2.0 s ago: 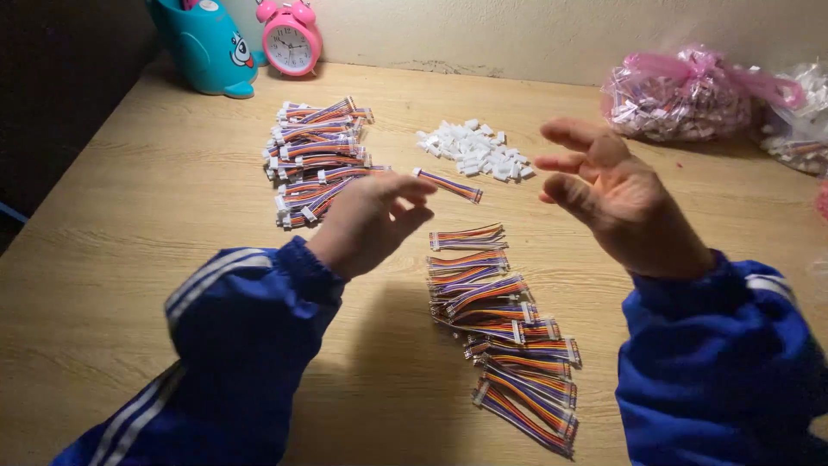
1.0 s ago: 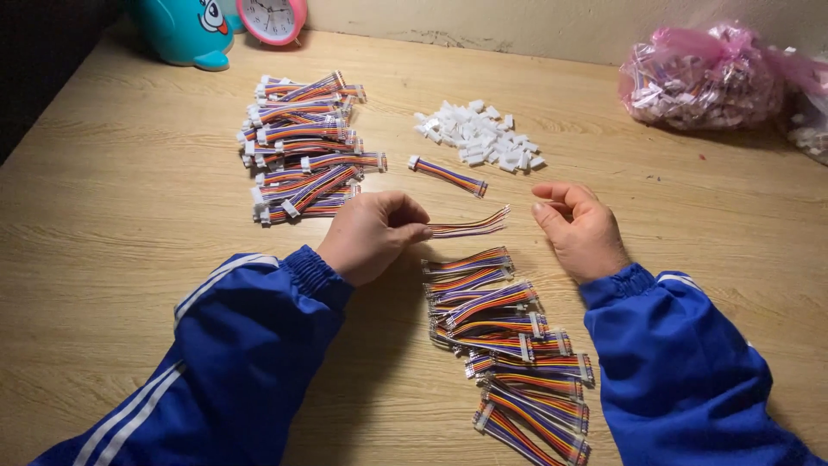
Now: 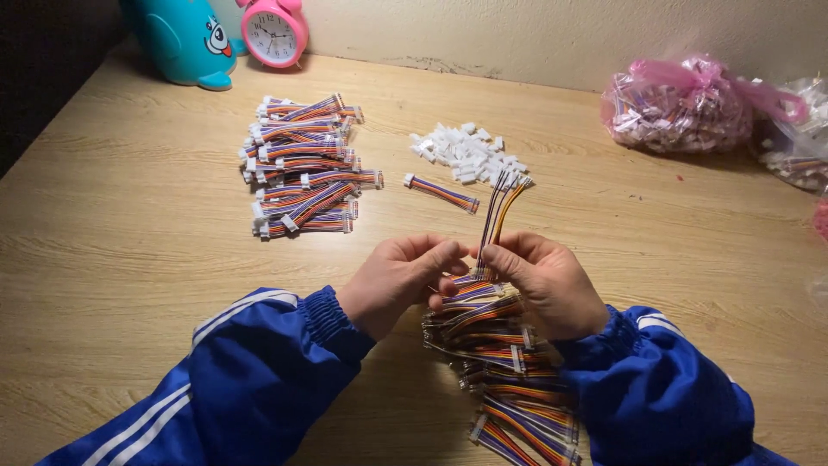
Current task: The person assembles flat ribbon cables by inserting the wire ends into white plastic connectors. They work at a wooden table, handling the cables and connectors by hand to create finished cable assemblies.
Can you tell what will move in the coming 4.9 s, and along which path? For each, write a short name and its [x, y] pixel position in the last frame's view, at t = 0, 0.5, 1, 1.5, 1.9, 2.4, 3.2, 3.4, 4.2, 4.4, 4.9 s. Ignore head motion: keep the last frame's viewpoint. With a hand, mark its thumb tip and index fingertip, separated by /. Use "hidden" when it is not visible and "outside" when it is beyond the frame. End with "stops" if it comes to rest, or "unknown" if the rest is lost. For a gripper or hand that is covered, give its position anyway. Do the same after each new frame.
multicolored ribbon cable: [493, 228] [467, 246] [461, 238] [457, 249] [459, 242] [460, 226] [458, 227] [458, 227] [457, 236] stops
left hand: [462, 249]/[464, 256] [469, 260]/[469, 252] [456, 250]/[467, 234] [463, 249]/[472, 248] [446, 227]/[457, 232] [459, 217]/[464, 215] [447, 226]/[449, 226] [449, 231]/[450, 231] [458, 238]/[460, 238] stops
right hand: [477, 249]/[477, 253] [455, 274]/[462, 280] [487, 263]/[475, 270] [483, 268]/[483, 271] [495, 252]/[490, 251] [479, 215]/[482, 224] [488, 206]/[482, 216] [488, 205]/[483, 215] [482, 208]/[477, 232] [474, 216]/[473, 234] [471, 226]/[472, 235]

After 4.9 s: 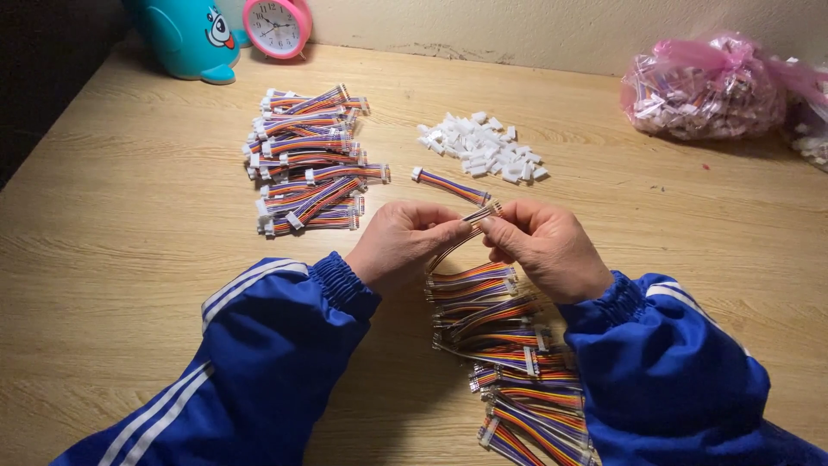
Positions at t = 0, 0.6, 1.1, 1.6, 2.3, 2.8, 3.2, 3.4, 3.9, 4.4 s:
multicolored ribbon cable: [467, 230] [472, 240] [474, 242] [471, 244] [472, 242] [476, 240] [475, 242] [475, 239] [475, 244] [479, 247]

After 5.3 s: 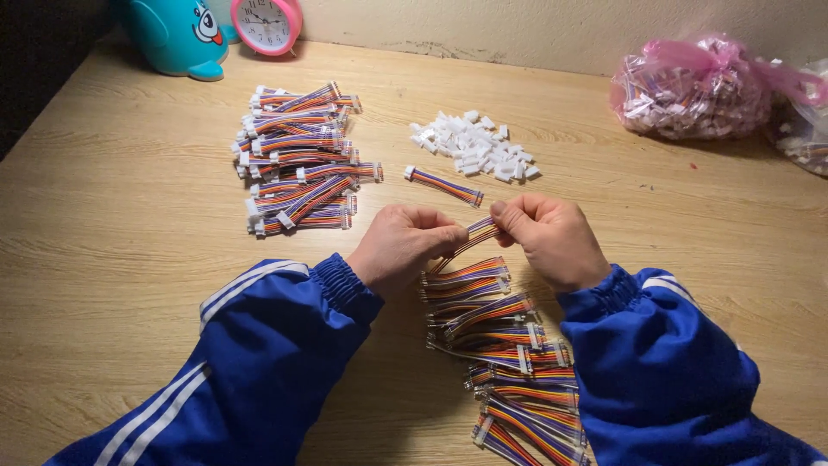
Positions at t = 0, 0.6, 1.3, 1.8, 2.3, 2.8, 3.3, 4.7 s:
multicolored ribbon cable: [474, 236] [487, 207] [479, 215] [481, 213] [480, 222] [484, 221] stops
left hand: [467, 239]/[468, 240] [477, 210]/[475, 208] [474, 211]/[473, 212] [465, 209]/[464, 212] [468, 216]/[467, 219] [469, 212]/[469, 217] [465, 212]/[464, 217] [468, 209]/[462, 218]
right hand: [491, 202]/[494, 226] [504, 176]/[507, 199] [483, 201]/[489, 206] [480, 203]/[486, 207] [474, 217]/[474, 221] [480, 213]/[479, 219] [483, 213]/[483, 217] [488, 215]/[489, 220]

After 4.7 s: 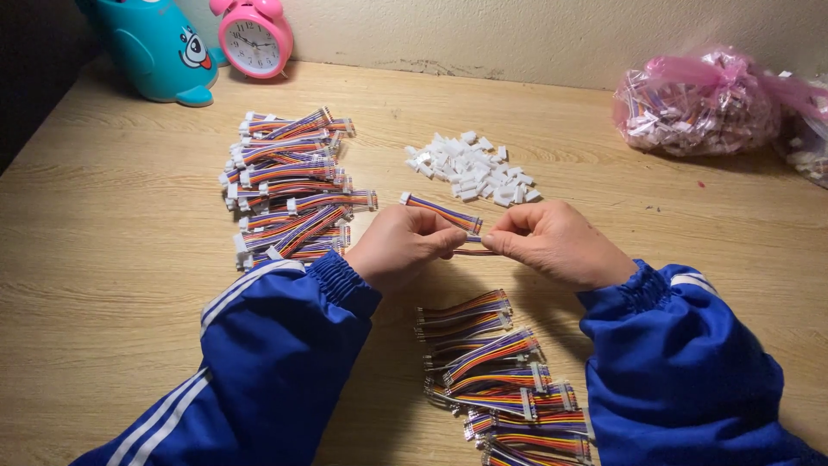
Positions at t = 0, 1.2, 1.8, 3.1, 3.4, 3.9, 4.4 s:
left hand: [465, 237]/[459, 245] [465, 224]/[458, 241] [454, 221]/[462, 234] [463, 223]/[462, 232] [462, 233]/[461, 236] stops

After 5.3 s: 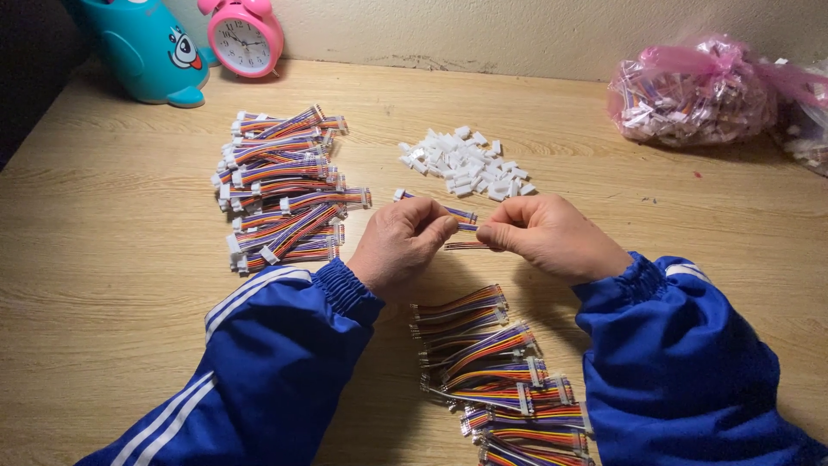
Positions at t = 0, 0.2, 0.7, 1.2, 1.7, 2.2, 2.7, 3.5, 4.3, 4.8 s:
multicolored ribbon cable: [486, 239] [490, 243] [489, 244] [489, 246] [517, 215] [510, 218] [515, 213] [466, 205] [450, 216] [453, 215]
white plastic connector: hidden hidden hidden hidden hidden hidden hidden [416, 184] [418, 205] [418, 206]
left hand: [450, 218]/[451, 225] [453, 221]/[453, 228] [454, 226]/[454, 230] [456, 229]/[454, 235] [460, 198]/[464, 188] [463, 196]/[462, 187] [463, 189]/[463, 187] [414, 183]/[424, 172] [414, 199]/[424, 193] [415, 200]/[425, 195]
right hand: [476, 235]/[481, 242] [478, 229]/[485, 239] [472, 233]/[477, 236] [475, 236]/[478, 238] [510, 206]/[511, 208] [504, 213]/[506, 213] [509, 208]/[510, 211] [460, 204]/[468, 210] [442, 209]/[448, 213] [445, 212]/[450, 215]

